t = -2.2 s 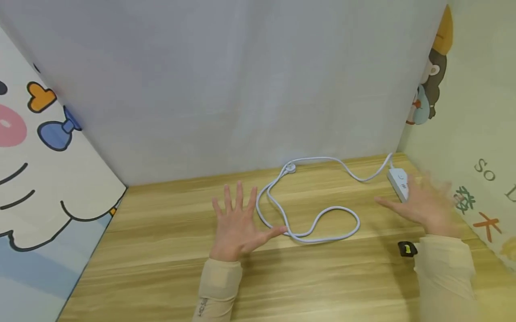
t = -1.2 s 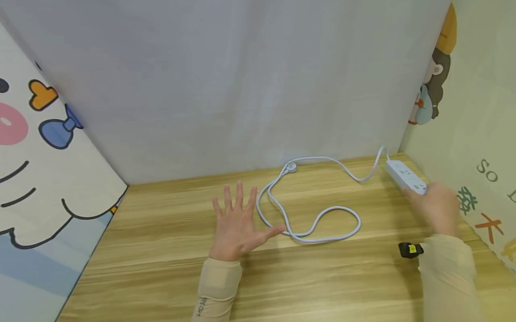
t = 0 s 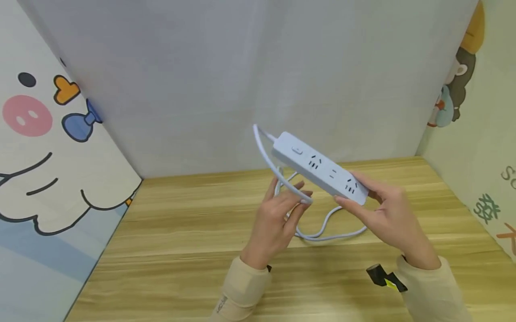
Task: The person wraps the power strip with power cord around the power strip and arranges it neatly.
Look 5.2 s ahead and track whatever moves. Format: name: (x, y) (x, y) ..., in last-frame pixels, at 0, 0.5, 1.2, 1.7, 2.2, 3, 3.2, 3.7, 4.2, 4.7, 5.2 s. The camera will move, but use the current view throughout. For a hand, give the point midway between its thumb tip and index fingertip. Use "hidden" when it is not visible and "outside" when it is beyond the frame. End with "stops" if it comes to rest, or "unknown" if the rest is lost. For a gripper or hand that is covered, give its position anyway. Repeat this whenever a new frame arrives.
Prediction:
white power strip with cord: (320, 168) (356, 145) (358, 193) (339, 259) (339, 183) (367, 147) (359, 156) (333, 256) (320, 222) (338, 170) (327, 164)
left hand: (303, 199) (312, 216) (308, 236) (287, 210) (291, 205) (295, 221) (284, 214) (277, 209) (286, 202) (311, 225) (287, 231)
right hand: (333, 187) (356, 167) (373, 193) (351, 247) (347, 188) (378, 163) (371, 170) (351, 238) (330, 220) (348, 180) (342, 176)

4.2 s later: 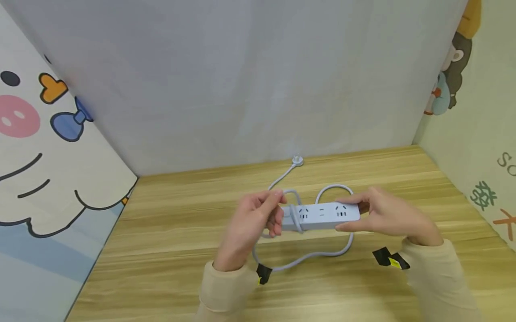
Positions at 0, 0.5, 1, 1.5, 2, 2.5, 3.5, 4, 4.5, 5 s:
white power strip with cord: (316, 216) (333, 163) (323, 157) (321, 174) (312, 207) (317, 258) (312, 188) (322, 161) (343, 144) (338, 177)
left hand: (282, 197) (307, 219) (284, 225) (265, 220) (273, 214) (272, 215) (304, 211) (303, 217) (301, 218) (272, 209)
right hand: (327, 213) (344, 173) (338, 169) (339, 178) unknown

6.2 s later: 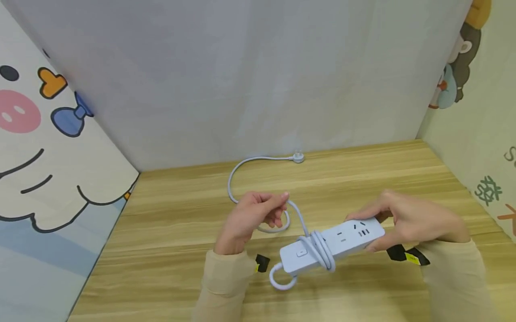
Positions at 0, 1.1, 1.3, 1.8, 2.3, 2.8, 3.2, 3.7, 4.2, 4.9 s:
white power strip with cord: (333, 244) (365, 131) (362, 131) (367, 183) (401, 296) (370, 250) (357, 195) (355, 180) (328, 214) (329, 174)
left hand: (284, 203) (286, 202) (285, 203) (265, 228) (258, 216) (280, 223) (283, 225) (293, 213) (301, 209) (315, 219)
right hand: (347, 232) (372, 150) (373, 148) (375, 178) unknown

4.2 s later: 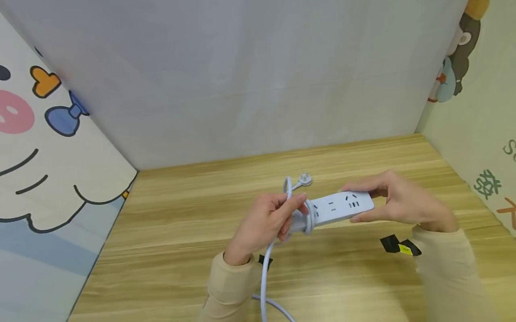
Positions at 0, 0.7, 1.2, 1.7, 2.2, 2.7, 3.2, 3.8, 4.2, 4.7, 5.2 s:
white power strip with cord: (326, 211) (326, 170) (362, 124) (392, 155) (352, 246) (326, 189) (347, 139) (358, 133) (367, 195) (335, 218) (332, 173)
left hand: (298, 206) (312, 216) (314, 208) (271, 208) (284, 201) (311, 199) (309, 201) (289, 199) (280, 198) (279, 187) (301, 195)
right hand: (340, 200) (340, 173) (372, 142) (405, 159) (362, 222) (335, 186) (357, 151) (375, 145) (382, 181) (348, 204) (344, 175)

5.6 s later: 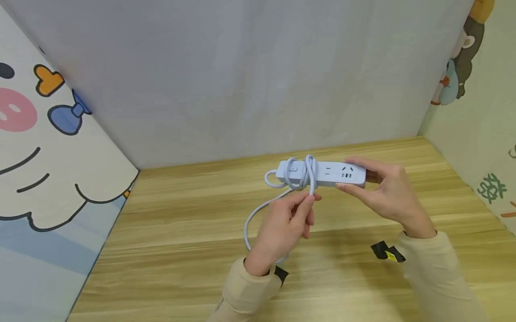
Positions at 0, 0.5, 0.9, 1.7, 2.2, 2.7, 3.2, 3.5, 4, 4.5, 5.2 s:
white power strip with cord: (321, 174) (326, 166) (325, 165) (331, 155) (363, 136) (375, 209) (320, 217) (334, 156) (366, 131) (371, 200) (318, 208)
left hand: (309, 196) (296, 186) (300, 187) (307, 190) (316, 216) (282, 212) (283, 187) (303, 190) (310, 208) (278, 224) (285, 202)
right hand: (336, 174) (343, 167) (342, 166) (350, 159) (384, 144) (393, 182) (334, 203) unknown

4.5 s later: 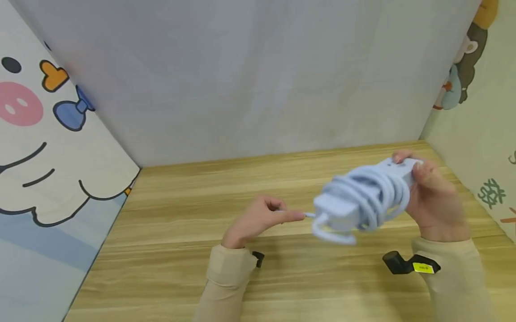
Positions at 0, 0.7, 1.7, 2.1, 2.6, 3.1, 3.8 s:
white power strip with cord: (373, 191) (323, 199) (341, 152) (330, 161) (333, 163) (309, 234) (314, 208)
left hand: (284, 215) (292, 194) (297, 208) (296, 210) (279, 195) (278, 183) (305, 197)
right hand: (391, 165) (329, 195) (365, 156) (356, 161) (358, 166) (332, 215) (314, 205)

